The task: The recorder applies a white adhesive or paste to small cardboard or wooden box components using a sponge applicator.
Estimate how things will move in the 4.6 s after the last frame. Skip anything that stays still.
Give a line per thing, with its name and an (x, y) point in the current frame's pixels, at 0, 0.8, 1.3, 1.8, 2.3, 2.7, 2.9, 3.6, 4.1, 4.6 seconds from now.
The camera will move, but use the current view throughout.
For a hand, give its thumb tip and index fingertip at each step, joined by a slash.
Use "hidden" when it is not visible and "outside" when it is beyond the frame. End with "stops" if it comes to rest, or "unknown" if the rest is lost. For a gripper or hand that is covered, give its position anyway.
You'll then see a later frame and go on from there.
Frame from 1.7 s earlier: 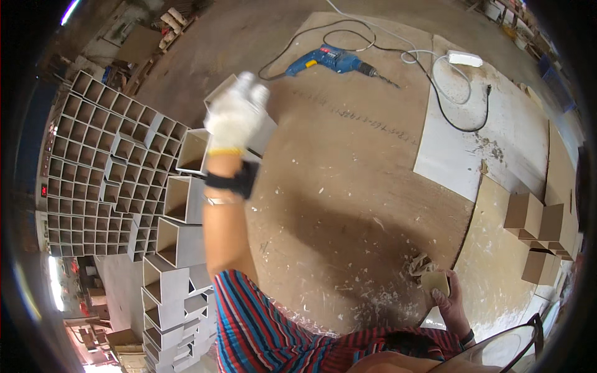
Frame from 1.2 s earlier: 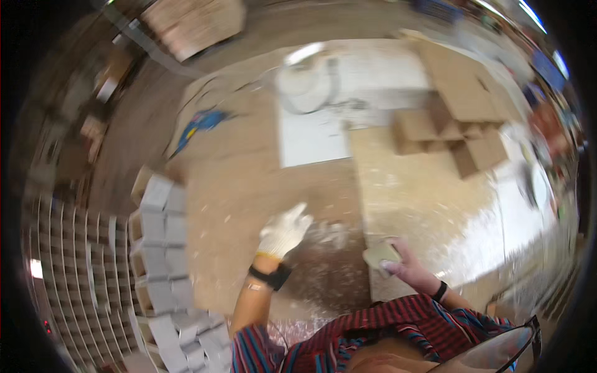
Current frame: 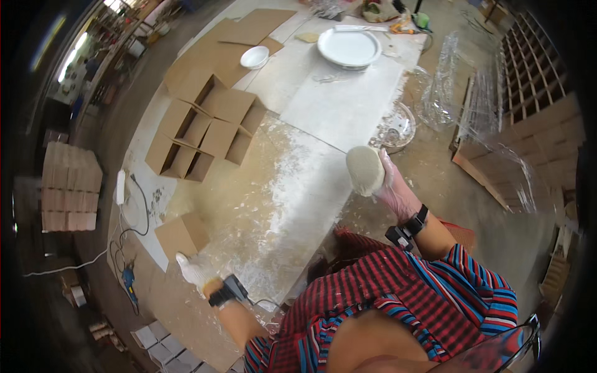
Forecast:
pale yellow sponge applicator: (365, 170) (345, 78) (330, 93) (326, 93) (339, 121) (323, 96) (316, 91) (365, 105) (351, 85) (352, 99)
small brown open box: (182, 237) (336, 107) (334, 121) (336, 117) (338, 112) (336, 117) stops
left hand: (181, 248)/(182, 241) (322, 121)/(325, 118) (318, 129)/(318, 131) (324, 120)/(318, 113) (323, 123)/(321, 122) (322, 123)/(317, 122) (320, 125)/(314, 125) stops
right hand: (383, 150)/(364, 152) (348, 84)/(346, 67) (333, 99)/(327, 88) (331, 103)/(322, 90) (352, 126)/(337, 115) (333, 104)/(321, 93) (326, 96)/(316, 87) (364, 105)/(361, 92) (356, 93)/(349, 79) (358, 106)/(349, 94)

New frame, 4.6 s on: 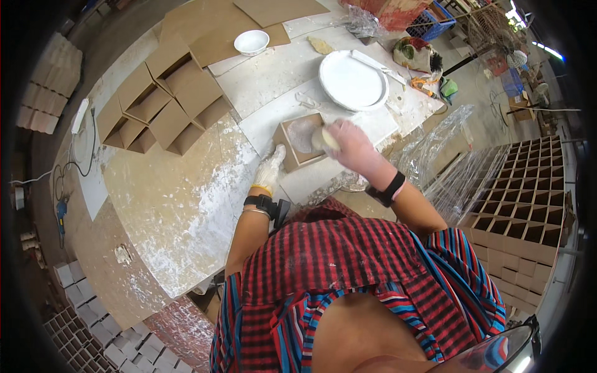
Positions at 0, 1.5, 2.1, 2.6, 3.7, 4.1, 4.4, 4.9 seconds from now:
pale yellow sponge applicator: (325, 139) (314, 117) (304, 130) (302, 145) (287, 129) (306, 161) (326, 146) (312, 119)
right hand: (327, 149)/(324, 132) (305, 114)/(316, 102) (307, 130)/(313, 105) (315, 147)/(291, 137) (293, 136)/(289, 122) (319, 159)/(302, 154) (339, 141)/(328, 138) (326, 120)/(319, 112)

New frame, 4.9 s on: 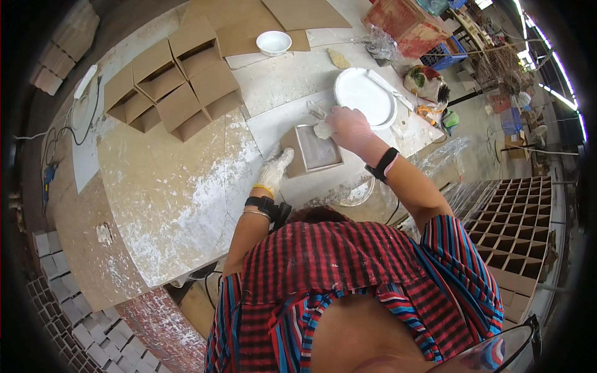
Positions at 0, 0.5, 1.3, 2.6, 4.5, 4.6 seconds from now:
pale yellow sponge applicator: (325, 129) (342, 126) (343, 159) (313, 177) (316, 125) (317, 125)
right hand: (339, 132)/(333, 123) (342, 128)/(342, 117) (349, 162)/(342, 151) (323, 180)/(312, 169) (320, 136)/(321, 121) (322, 136)/(324, 121)

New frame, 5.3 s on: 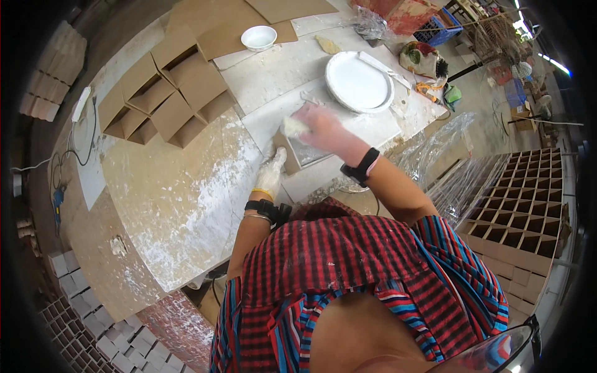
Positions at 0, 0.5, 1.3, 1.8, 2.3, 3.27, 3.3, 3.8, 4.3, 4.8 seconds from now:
pale yellow sponge applicator: (295, 128) (311, 137) (352, 118) (306, 113) (340, 131) (289, 154) (291, 149) (278, 115) (284, 123) (305, 109)
small brown open box: (303, 147) (303, 143) (295, 130) (305, 138) (304, 139) (304, 135) (304, 135) (303, 141) stops
left hand: (281, 149)/(275, 139) (280, 149)/(277, 142) (310, 141)/(306, 124) (307, 171)/(282, 130) (307, 171)/(280, 129) (310, 168)/(276, 139) (309, 169)/(276, 141) (302, 162)/(274, 139) (301, 153)/(273, 138) (299, 153)/(271, 142)
right hand: (303, 136)/(296, 118) (321, 147)/(305, 134) (355, 115)/(352, 104) (309, 119)/(309, 103) (338, 136)/(338, 118) (304, 162)/(295, 147) (299, 157)/(292, 142) (278, 120)/(276, 105) (290, 118)/(283, 109) (309, 108)/(302, 95)

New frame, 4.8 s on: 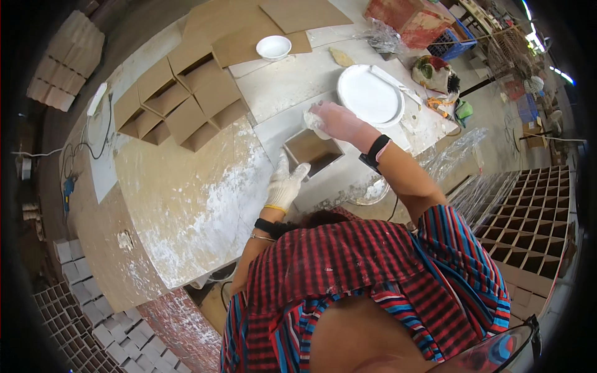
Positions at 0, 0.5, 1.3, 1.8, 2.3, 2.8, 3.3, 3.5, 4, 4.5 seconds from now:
pale yellow sponge applicator: (315, 121) (368, 118) (382, 110) (393, 107) (316, 139) (291, 157) (303, 170) (290, 168) (303, 170) (334, 162)
small brown open box: (312, 152) (311, 150) (305, 153) (292, 163) (278, 137) (275, 137) (283, 144) (288, 148) (306, 159) (307, 154)
left hand: (308, 165)/(281, 152) (305, 167)/(275, 149) (320, 144)/(316, 143) (276, 148)/(284, 145) (255, 138)/(271, 126) (252, 131)/(278, 119) (253, 135)/(281, 128) (273, 133)/(294, 128) (295, 134)/(310, 127) (291, 132)/(308, 126)
right hand: (319, 121)/(313, 108) (365, 119)/(370, 105) (381, 108)/(380, 100) (396, 99)/(387, 94) (323, 147)/(316, 121) (302, 162)/(291, 139) (311, 168)/(295, 147) (304, 170)/(279, 156) (318, 169)/(295, 153) (346, 162)/(329, 148)

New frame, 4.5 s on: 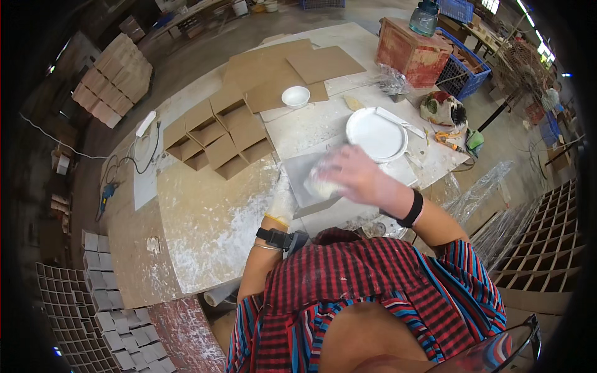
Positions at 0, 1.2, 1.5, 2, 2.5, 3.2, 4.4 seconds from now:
pale yellow sponge applicator: (324, 182) (348, 116) (330, 135) (303, 151) (306, 154) (328, 135) (340, 121)
small brown open box: (311, 181) (302, 169) (286, 160) (289, 164) (310, 171) (317, 177) (321, 181)
left hand: (297, 162)/(313, 159) (278, 169)/(291, 158) (265, 163)/(281, 149) (263, 158)/(285, 148) (293, 161)/(308, 157) (298, 160)/(314, 159) (302, 171)/(313, 165)
right hand: (336, 183)/(317, 169) (349, 119)/(346, 95) (337, 139)/(327, 110) (309, 162)/(295, 141) (317, 164)/(295, 149) (333, 147)/(318, 126) (342, 126)/(333, 102)

